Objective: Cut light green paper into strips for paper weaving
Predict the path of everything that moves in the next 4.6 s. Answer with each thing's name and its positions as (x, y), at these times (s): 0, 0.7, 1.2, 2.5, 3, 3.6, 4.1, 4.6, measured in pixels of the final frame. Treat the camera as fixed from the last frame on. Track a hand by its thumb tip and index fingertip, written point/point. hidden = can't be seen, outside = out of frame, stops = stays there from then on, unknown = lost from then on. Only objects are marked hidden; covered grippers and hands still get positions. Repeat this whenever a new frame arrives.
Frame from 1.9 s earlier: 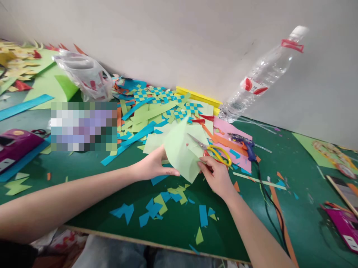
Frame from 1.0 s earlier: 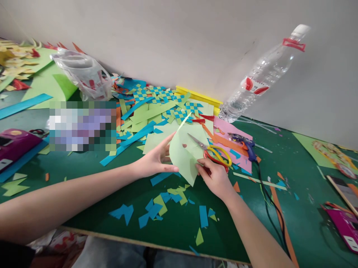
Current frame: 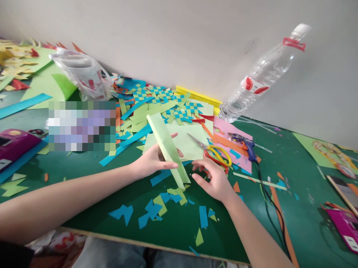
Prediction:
light green paper piece folded lengthwise: (167, 150) (166, 146) (179, 145) (208, 159) (215, 163) (217, 163) stops
left hand: (179, 166)/(176, 132) (181, 162)/(180, 137) (170, 140)/(166, 125) (180, 165)/(181, 157) (181, 172)/(184, 157) (183, 164)/(182, 163) stops
right hand: (193, 175)/(192, 166) (188, 175)/(192, 179) (205, 159)/(205, 158) (207, 164)/(208, 150) (199, 166)/(199, 165) (203, 162)/(202, 163) stops

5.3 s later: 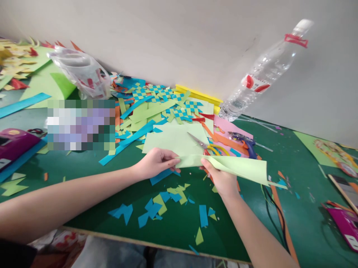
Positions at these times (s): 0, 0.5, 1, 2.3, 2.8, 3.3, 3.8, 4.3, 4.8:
light green paper piece folded lengthwise: (220, 164) (219, 163) (220, 164) (234, 178) (233, 179) (227, 170) (216, 160) (213, 156) (214, 155)
left hand: (182, 161)/(181, 165) (181, 159)/(180, 163) (180, 161)/(180, 164) (182, 163)/(183, 167) (184, 172)/(183, 167) (183, 173)/(181, 169) (183, 173)/(182, 166) (183, 174)/(180, 170) (185, 174)/(179, 175)
right hand: (203, 159)/(203, 166) (203, 159)/(203, 164) (203, 159)/(204, 163) (182, 166)/(179, 168) (182, 168)/(179, 168) (181, 168)/(175, 164) (187, 162)/(189, 175) (184, 163)/(188, 172) (183, 164)/(189, 174)

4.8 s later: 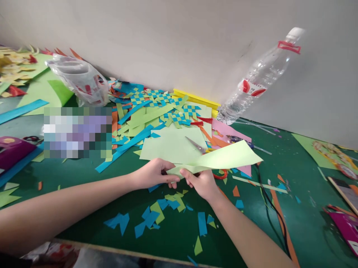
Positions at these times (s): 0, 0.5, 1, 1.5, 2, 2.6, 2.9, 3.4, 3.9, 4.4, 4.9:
light green paper piece folded lengthwise: (211, 161) (209, 159) (208, 161) (208, 161) (211, 168) (213, 175) (213, 174) (202, 161) (196, 164) (196, 165) (194, 168)
left hand: (182, 180)/(177, 181) (181, 181)/(177, 182) (181, 183)/(174, 186) (182, 184)/(167, 182) (182, 188)/(171, 188) (181, 189)/(172, 191) (181, 190)/(172, 192) (181, 192)/(174, 196) (179, 198)/(171, 201) (178, 200)/(172, 204) (177, 201)/(173, 207)
right hand: (181, 170)/(187, 180) (182, 170)/(186, 177) (185, 165)/(186, 173) (183, 166)/(188, 177) (184, 165)/(186, 179) (180, 168)/(187, 181) (180, 168)/(185, 180) (187, 162)/(186, 174) (190, 161)/(184, 173) (190, 161)/(183, 173) (193, 159)/(196, 174)

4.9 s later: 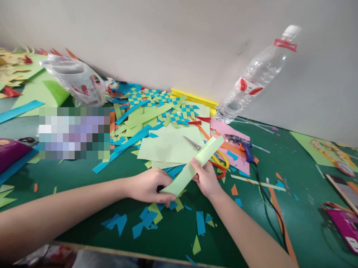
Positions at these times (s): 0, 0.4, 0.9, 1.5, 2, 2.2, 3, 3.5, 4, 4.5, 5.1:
light green paper piece folded lengthwise: (192, 167) (193, 168) (184, 177) (183, 179) (181, 181) (180, 182) (178, 186) (175, 190) stops
left hand: (175, 201)/(170, 207) (175, 201)/(168, 211) (176, 184)/(162, 194) (175, 189)/(157, 192) (173, 191)/(156, 194) (173, 191)/(155, 195) (172, 196)/(153, 197) (175, 191)/(162, 191) (177, 185)/(161, 187) (177, 184)/(160, 186) (177, 182)/(160, 186)
right hand: (191, 158)/(194, 173) (190, 158)/(185, 170) (181, 167)/(178, 177) (185, 163)/(194, 179) (188, 161)/(195, 177) (187, 161)/(196, 177) (189, 160)/(195, 173) (186, 162)/(194, 177) (183, 165)/(192, 178) (183, 164)/(192, 178) (186, 162)/(194, 177)

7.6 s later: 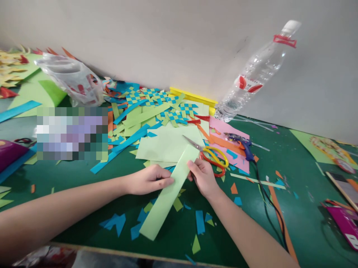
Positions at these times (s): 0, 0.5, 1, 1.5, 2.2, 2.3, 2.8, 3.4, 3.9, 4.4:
light green paper piece folded lengthwise: (171, 190) (171, 191) (172, 187) (172, 181) (174, 169) (173, 170) (170, 161) (163, 149) (159, 145) (160, 143)
left hand: (174, 181)/(157, 184) (175, 180)/(157, 191) (175, 175)/(161, 194) (174, 171)/(163, 187) (173, 166)/(164, 182) (173, 165)/(164, 183) (169, 159)/(162, 177) (161, 150)/(158, 167) (157, 145)/(157, 161) (158, 144)/(158, 152)
right hand: (187, 160)/(191, 173) (182, 163)/(191, 181) (178, 169)/(191, 182) (176, 173)/(188, 184) (176, 174)/(188, 186) (176, 174)/(188, 185) (172, 180)/(186, 188) (176, 173)/(188, 184) (177, 172)/(181, 186) (177, 171)/(181, 186)

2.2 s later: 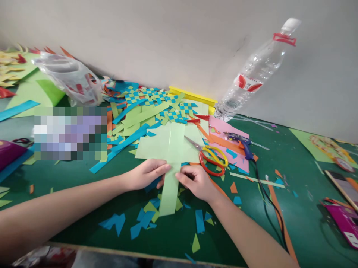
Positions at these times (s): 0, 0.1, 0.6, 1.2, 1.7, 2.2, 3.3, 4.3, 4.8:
light green paper piece folded lengthwise: (173, 168) (173, 169) (170, 160) (162, 149) (159, 144) (159, 143) (153, 157) (165, 156) (165, 156)
left hand: (173, 165)/(163, 182) (172, 165)/(163, 183) (168, 158)/(161, 176) (160, 149)/(157, 167) (156, 145)/(156, 161) (157, 143)/(158, 151) (160, 148)/(163, 141) (167, 168)/(179, 159) (167, 173)/(181, 157)
right hand: (175, 173)/(188, 185) (175, 173)/(188, 184) (172, 180)/(186, 187) (176, 172)/(187, 184) (176, 172)/(181, 185) (176, 171)/(180, 185) (185, 166)/(179, 179) (209, 157)/(208, 148) (206, 158)/(209, 149)

